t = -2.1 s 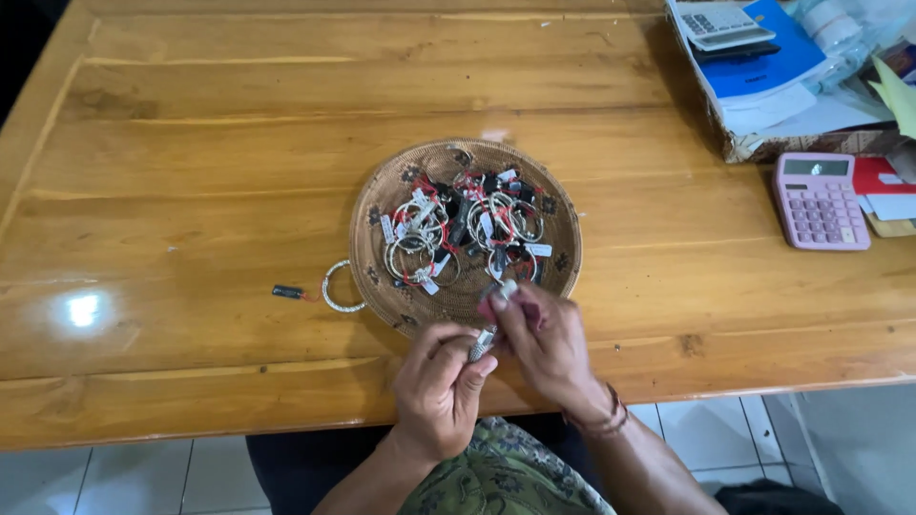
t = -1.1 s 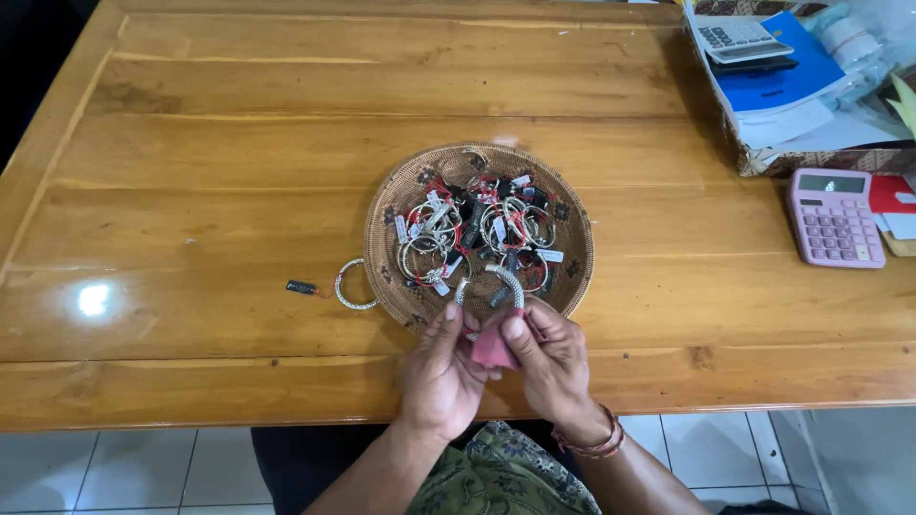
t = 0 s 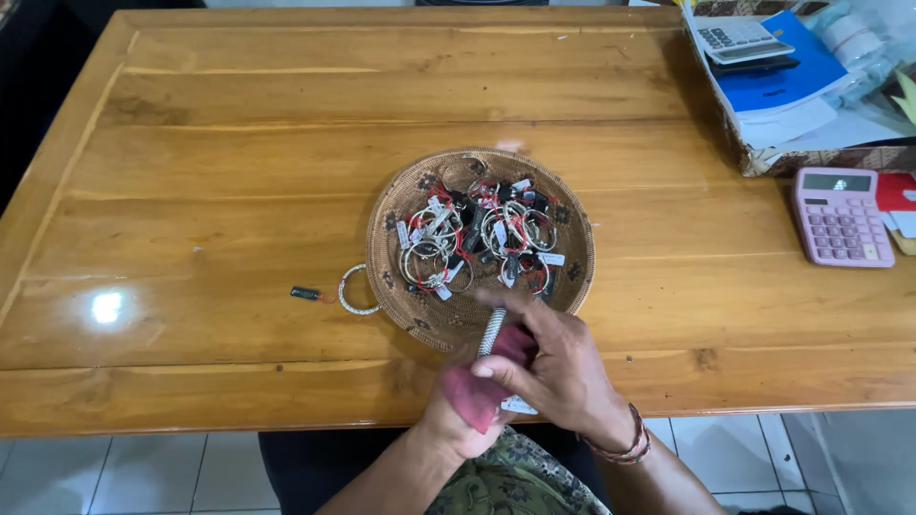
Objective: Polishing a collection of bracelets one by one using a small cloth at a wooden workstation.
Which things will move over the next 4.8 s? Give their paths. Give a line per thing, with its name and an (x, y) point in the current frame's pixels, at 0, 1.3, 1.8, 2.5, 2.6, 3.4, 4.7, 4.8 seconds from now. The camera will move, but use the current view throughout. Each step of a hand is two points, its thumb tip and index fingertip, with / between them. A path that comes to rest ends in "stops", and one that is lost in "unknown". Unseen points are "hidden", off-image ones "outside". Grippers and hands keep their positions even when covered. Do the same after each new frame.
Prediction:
thick textured silver cuff bracelet: (491, 343) (507, 325) (484, 325) (493, 350) (500, 353) (455, 322) (474, 316) (479, 321)
small maroon polishing cloth: (484, 379) (513, 345) (547, 306) (516, 333) (513, 343) (553, 284) (478, 324) (484, 329)
left hand: (479, 329)/(501, 342) (490, 349)/(492, 349) (459, 329)/(472, 356) (490, 361)/(504, 368) (495, 364)/(520, 360) (485, 356)/(457, 364) (460, 343)/(469, 347) (463, 350)/(469, 359)
right hand: (476, 373)/(480, 296) (530, 309)/(521, 344) (569, 311)/(553, 306) (507, 327)/(494, 323) (491, 347)/(489, 316) (555, 289)/(547, 287) (476, 314)/(469, 312) (481, 321)/(478, 332)

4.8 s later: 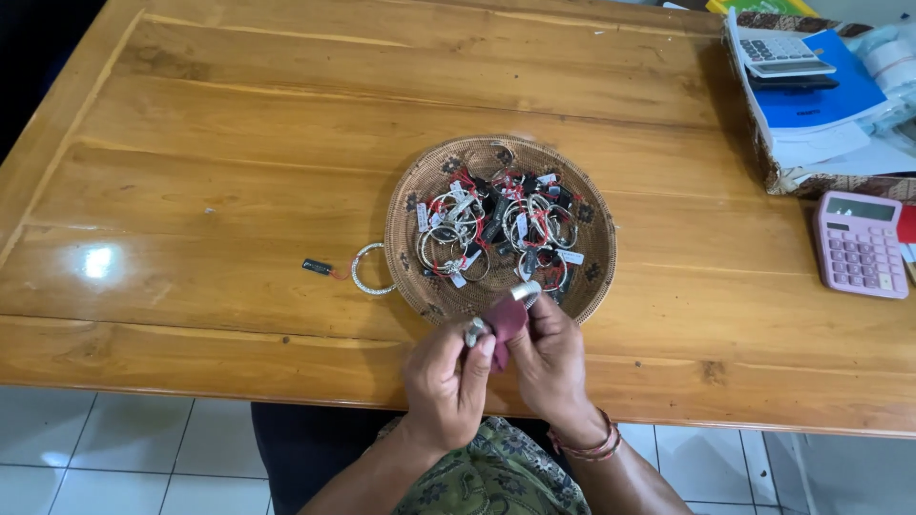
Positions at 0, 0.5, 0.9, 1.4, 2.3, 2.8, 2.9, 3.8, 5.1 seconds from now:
thick textured silver cuff bracelet: (501, 315) (497, 311) (496, 312) (491, 311) (463, 335) (490, 338) (501, 347) (505, 367) (454, 322)
small maroon polishing cloth: (504, 323) (511, 306) (494, 300) (490, 298) (518, 331) (524, 315) (522, 307) (528, 318) (549, 343)
left hand: (485, 343)/(487, 352) (497, 349)/(493, 346) (494, 351)/(484, 363) (484, 344)/(494, 343) (451, 336)/(466, 356) (480, 350)/(484, 353) (491, 363)/(484, 368) (518, 391)/(491, 388) (415, 311)/(437, 338)
right hand: (502, 315)/(496, 325) (514, 291)/(506, 316) (513, 288)/(515, 300) (512, 294)/(528, 308) (530, 313)/(513, 338) (521, 306)/(508, 323) (521, 307)/(519, 319) (528, 301)/(507, 287) (546, 323)/(534, 320)

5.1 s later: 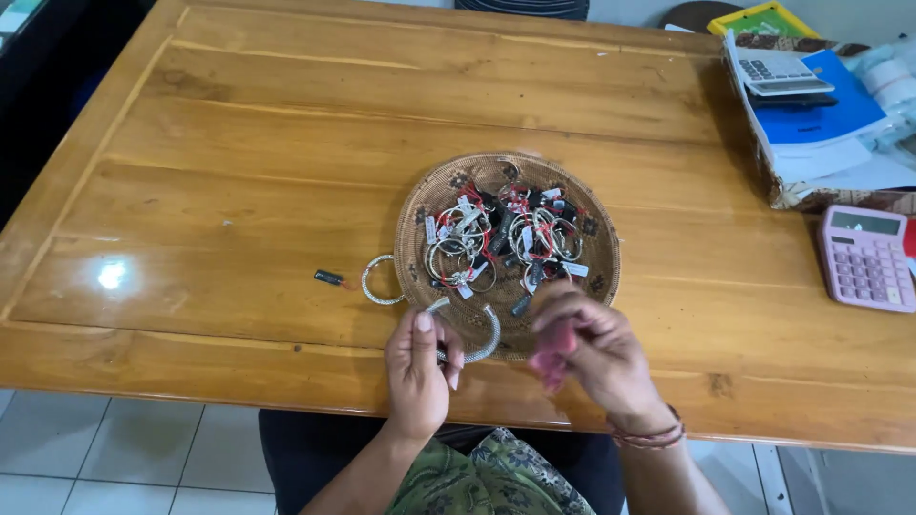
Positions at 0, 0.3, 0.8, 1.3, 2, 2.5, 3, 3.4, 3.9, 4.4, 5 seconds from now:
thick textured silver cuff bracelet: (462, 330) (471, 349) (468, 353) (475, 362) (446, 332) (467, 371) (448, 389) (470, 381) (488, 383) (495, 364) (391, 309)
small maroon polishing cloth: (554, 351) (512, 345) (515, 371) (494, 387) (558, 315) (476, 322) (471, 350) (482, 350) (508, 355) (516, 357) (558, 332)
left hand: (424, 319)/(445, 346) (445, 329)/(468, 358) (441, 325)/(462, 356) (450, 334)/(475, 360) (406, 304)/(427, 330) (450, 339)/(462, 367) (451, 368)/(473, 359) (464, 361)/(489, 346) (479, 362)/(470, 390) (495, 358)/(492, 381) (365, 285)/(372, 312)
right hand: (552, 332)/(540, 328) (509, 333)/(495, 340) (521, 347)/(509, 384) (505, 378)/(515, 421) (564, 311)/(551, 296) (491, 335)/(465, 311) (475, 359)/(463, 376) (485, 357)/(460, 356) (509, 353)/(516, 390) (505, 352)/(510, 384) (557, 333)/(540, 323)

